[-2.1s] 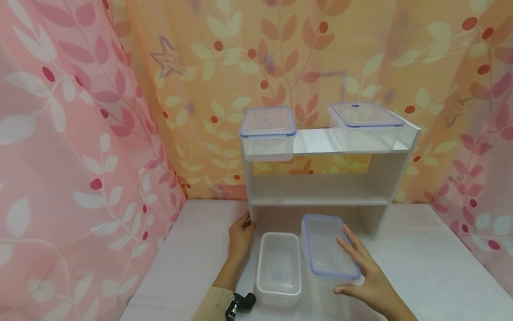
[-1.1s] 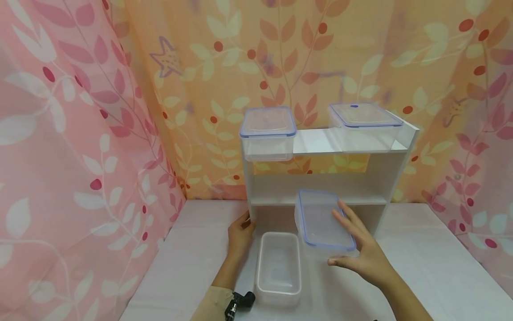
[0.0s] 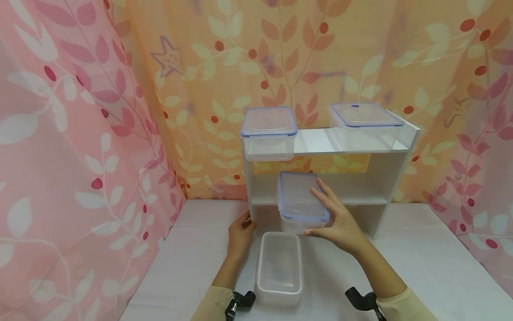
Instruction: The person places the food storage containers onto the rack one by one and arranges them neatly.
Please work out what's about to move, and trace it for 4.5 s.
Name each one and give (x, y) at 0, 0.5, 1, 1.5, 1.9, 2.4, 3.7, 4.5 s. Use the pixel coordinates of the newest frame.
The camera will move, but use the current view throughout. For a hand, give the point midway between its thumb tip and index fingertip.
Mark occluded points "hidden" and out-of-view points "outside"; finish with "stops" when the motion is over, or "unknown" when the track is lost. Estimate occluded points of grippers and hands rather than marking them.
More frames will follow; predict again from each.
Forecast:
small clear container with blue-rimmed lid: (303, 202) (294, 194) (288, 188) (284, 186) (279, 183) (275, 182) stops
right hand: (307, 212) (298, 203) (293, 195) (286, 192) (282, 189) (277, 187) (273, 188) (283, 192)

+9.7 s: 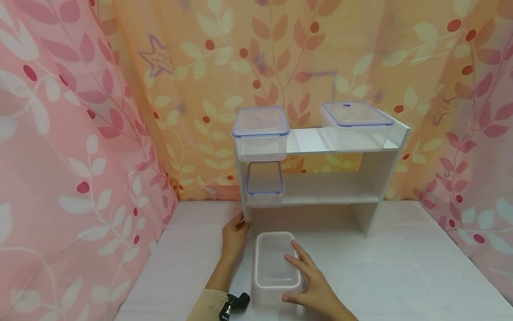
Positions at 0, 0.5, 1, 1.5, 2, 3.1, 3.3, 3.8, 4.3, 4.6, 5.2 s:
clear container with white-rimmed lid: (278, 265) (282, 262) (285, 260) (288, 256) (294, 246) (324, 222) (331, 217) (340, 213) (346, 205) (349, 200) (350, 194)
right hand: (284, 279) (290, 277) (294, 277) (298, 274) (307, 263) (339, 239) (346, 234) (355, 228) (361, 216) (363, 209) (363, 200)

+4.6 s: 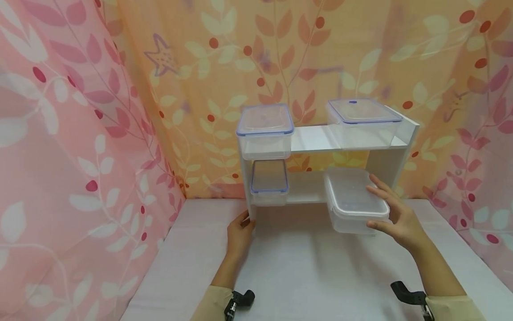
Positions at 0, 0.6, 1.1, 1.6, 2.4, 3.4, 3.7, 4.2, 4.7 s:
clear container with white-rimmed lid: (355, 199) (356, 193) (356, 184) (353, 181) stops
right hand: (369, 208) (369, 199) (368, 187) (364, 181) (366, 178) (371, 180) (373, 184) (380, 192) (386, 204)

